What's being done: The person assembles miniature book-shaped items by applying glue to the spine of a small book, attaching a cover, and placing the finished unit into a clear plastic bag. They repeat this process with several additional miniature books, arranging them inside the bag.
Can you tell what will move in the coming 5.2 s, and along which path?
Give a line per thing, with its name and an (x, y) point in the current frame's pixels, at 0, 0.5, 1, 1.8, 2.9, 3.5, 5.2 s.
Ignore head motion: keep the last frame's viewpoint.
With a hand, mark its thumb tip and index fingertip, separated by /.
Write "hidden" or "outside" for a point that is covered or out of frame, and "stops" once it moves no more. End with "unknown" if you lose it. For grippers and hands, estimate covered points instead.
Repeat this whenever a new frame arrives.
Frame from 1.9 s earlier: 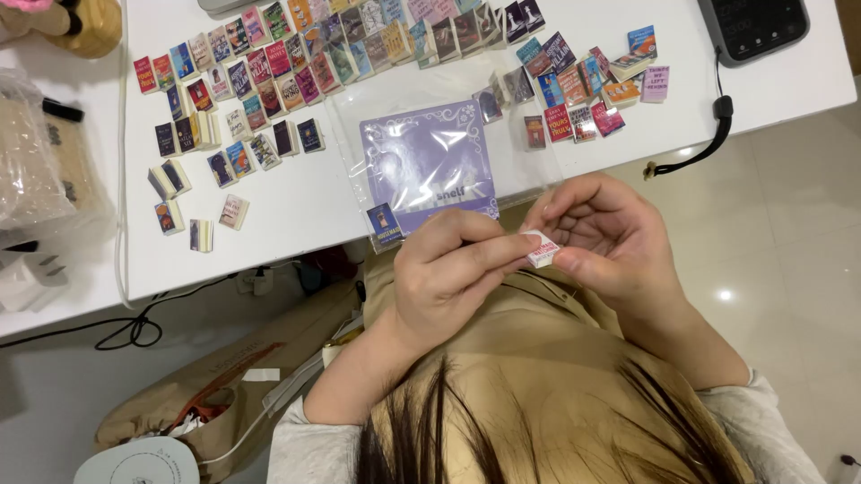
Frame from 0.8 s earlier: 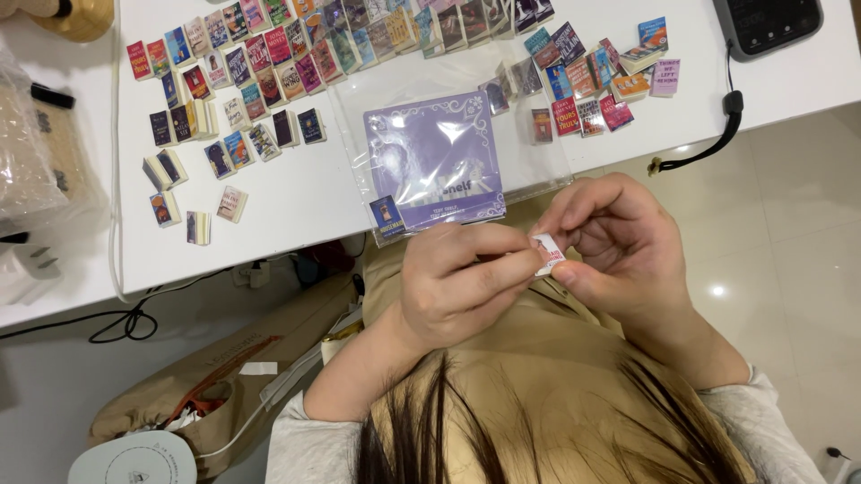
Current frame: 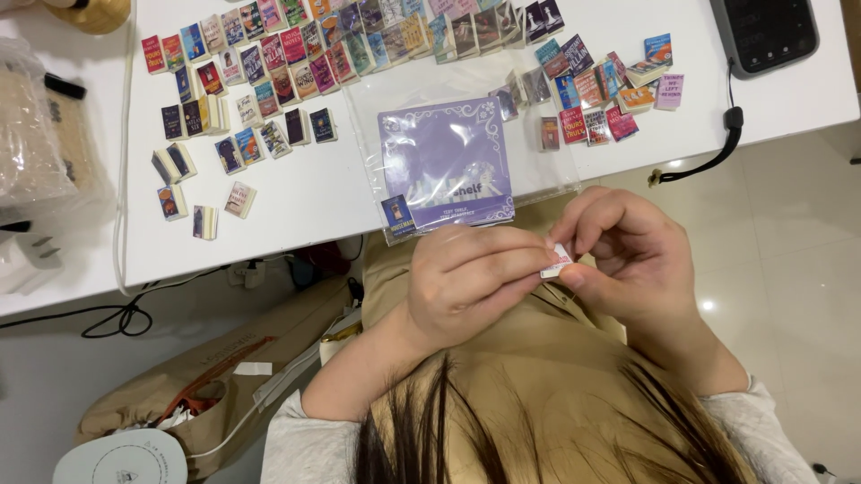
white and pink miniature book: (556, 261) (600, 216) (598, 222) (531, 265) (458, 157) stops
B-7000 glue tube: hidden hidden hidden outside (744, 70) (638, 321) hidden
clear plastic bag: (455, 118) (455, 118) (438, 136) (471, 110) stops
dark blue miniature book: (397, 214) (397, 214) (408, 231) (445, 213) stops
left hand: (545, 269)/(555, 259) (432, 267)/(391, 189) (385, 233)/(405, 215) (539, 330)/(514, 248) (568, 256)/(539, 213) (597, 319)/(563, 341) (357, 203)/(345, 182)
right hand: (555, 272)/(581, 251) (617, 227)/(594, 202) (616, 226)/(593, 208) (530, 299)/(543, 281) (755, 63)/(743, 45) (750, 275)/(716, 282) (790, 194)/(796, 179)

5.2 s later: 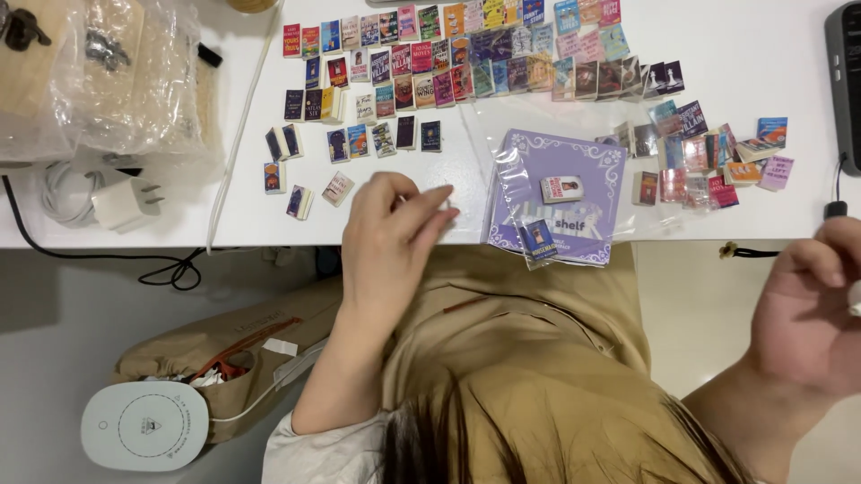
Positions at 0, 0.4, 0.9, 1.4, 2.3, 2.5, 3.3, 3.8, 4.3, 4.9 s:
white and pink miniature book: (561, 188) (561, 188) (561, 188) (599, 240) (671, 338) (662, 329) stops
left hand: (451, 210)/(446, 189) (446, 194)/(441, 170) (482, 188)/(478, 154) (578, 201)/(574, 205) (666, 354)/(689, 310) (658, 347)/(681, 300) (659, 340)/(679, 294) stops
right hand: outside outside outside outside outside/(784, 328) outside/(767, 325) outside/(769, 315) outside/(767, 315) stops

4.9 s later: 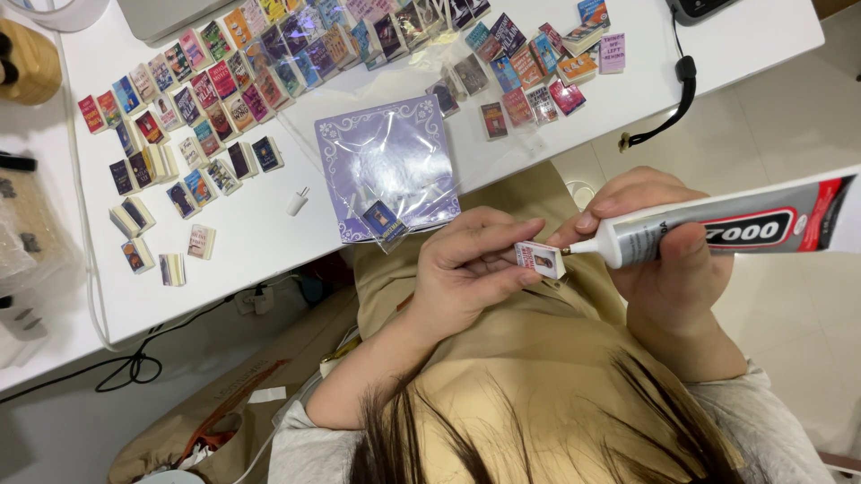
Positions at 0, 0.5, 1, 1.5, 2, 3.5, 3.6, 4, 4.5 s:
white and pink miniature book: (541, 259) (506, 310) (263, 245) (262, 239) stops
white and pink miniature book: (168, 116) (168, 116) (168, 116) (168, 116) (168, 116) (168, 116) (168, 116) (168, 116) (186, 136)
B-7000 glue tube: (730, 223) (703, 174) (696, 162) (689, 152) (659, 206) (605, 274) (592, 256) (641, 132) outside
small white glue cap: (299, 202) (299, 202) (299, 202) (304, 202) (381, 250) hidden (499, 265) hidden hidden
left hand: (535, 276)/(531, 226) (499, 334)/(497, 279) (269, 253)/(246, 235) (301, 221)/(275, 203) (366, 269)/(356, 257) (457, 303)/(455, 293) (462, 309)/(462, 298) (251, 223)/(233, 163) (176, 128)/(168, 95)
right hand: (690, 229)/(600, 216) (713, 162)/(664, 166) (692, 130)/(694, 131) (681, 143)/(665, 131) (627, 238)/(580, 193) (515, 302)/(498, 258) (517, 279)/(503, 238) (635, 167)/(605, 142) outside

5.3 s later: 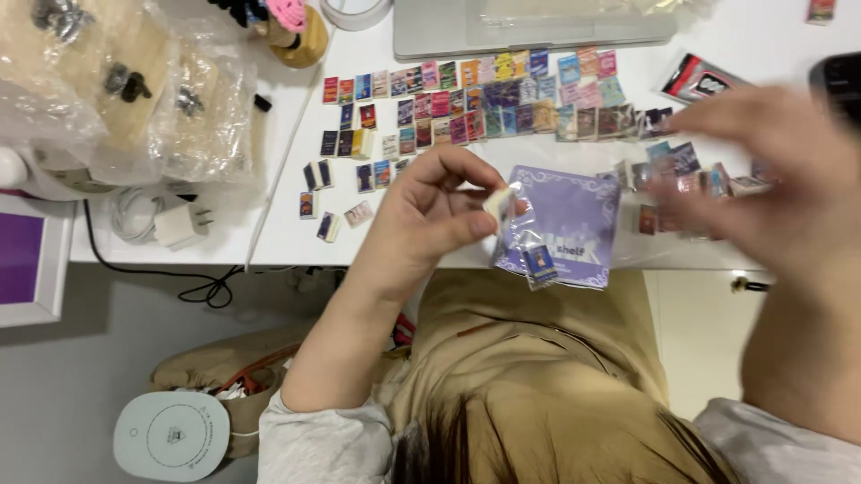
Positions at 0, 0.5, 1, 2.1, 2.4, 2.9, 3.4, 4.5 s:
white and pink miniature book: (499, 207) (594, 285) (589, 275) (596, 317) (606, 322) (607, 323) (604, 348) (615, 323)
left hand: (495, 220)/(487, 183) (582, 293)/(572, 244) (596, 292)/(588, 233) (592, 324)/(576, 273) (588, 328)/(575, 288) (589, 330)/(578, 300) (600, 359)/(606, 273) (609, 344)/(601, 269)
right hand: (651, 172)/(682, 116) (593, 286)/(584, 262) (596, 292)/(611, 273) (614, 321)/(613, 309) (622, 326)/(622, 330) (612, 329)/(621, 333) (604, 359)/(621, 342) (617, 337)/(631, 323)

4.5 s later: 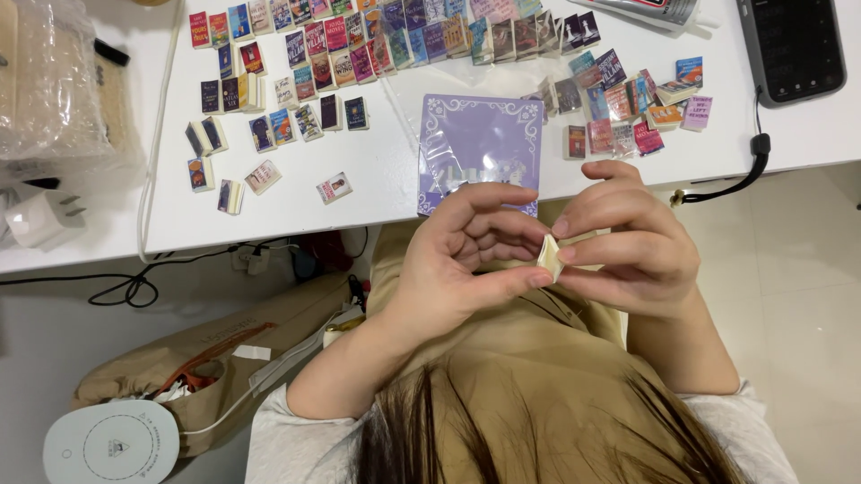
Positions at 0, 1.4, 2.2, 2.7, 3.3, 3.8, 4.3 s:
white and pink miniature book: (550, 258) (548, 252) (636, 133) (639, 94) (649, 79) (677, 79) (709, 71)
clear plastic bag: (498, 105) (498, 105) (494, 106) (518, 114) (538, 119) (541, 125) (551, 127)
left hand: (545, 282)/(530, 201) (554, 264)/(541, 240) (469, 221)/(438, 173) (478, 222)/(483, 191) (526, 221)/(531, 189) (524, 220)/(529, 187) (525, 220)/(531, 182)
right hand: (555, 273)/(567, 256) (549, 265)/(559, 246) (628, 155)/(639, 109) (645, 115)/(627, 78) (670, 84)/(615, 72) (695, 102)/(673, 67) (722, 92)/(700, 59)

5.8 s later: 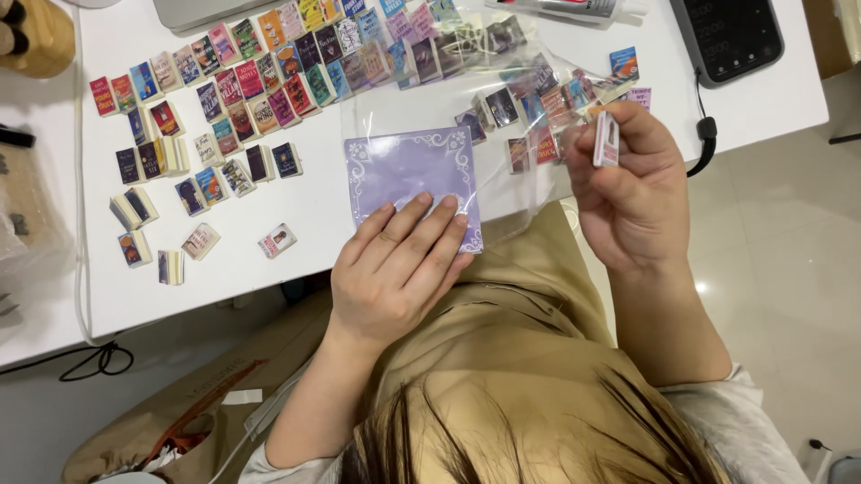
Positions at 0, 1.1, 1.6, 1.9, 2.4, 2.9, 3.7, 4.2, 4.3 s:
white and pink miniature book: (607, 140) (630, 159) (584, 258) (581, 234) (504, 221) (432, 208) (401, 216) (385, 231) (385, 232)
clear plastic bag: (460, 134) (469, 148) (457, 144) (472, 144) (501, 162) (490, 163) (484, 165) stops
dark blue miniature book: (362, 248) (362, 248) (321, 226) (329, 231) (339, 219) (333, 230) (347, 218) (356, 213) (360, 215)
left hand: (471, 249)/(462, 220) (564, 270)/(539, 207) (541, 253)/(541, 193) (549, 272)/(560, 210) (570, 291)/(597, 244) (557, 309)/(604, 283) (406, 263)/(357, 228) (398, 259)/(370, 232) (397, 260)/(373, 234)
right hand: (601, 177)/(608, 116) (597, 181)/(658, 132) (579, 284)/(595, 227) (583, 256)/(583, 217) (527, 212)/(515, 175) (449, 221)/(429, 200) (433, 212)/(412, 214) (416, 227)/(395, 224) (407, 226)/(392, 218)

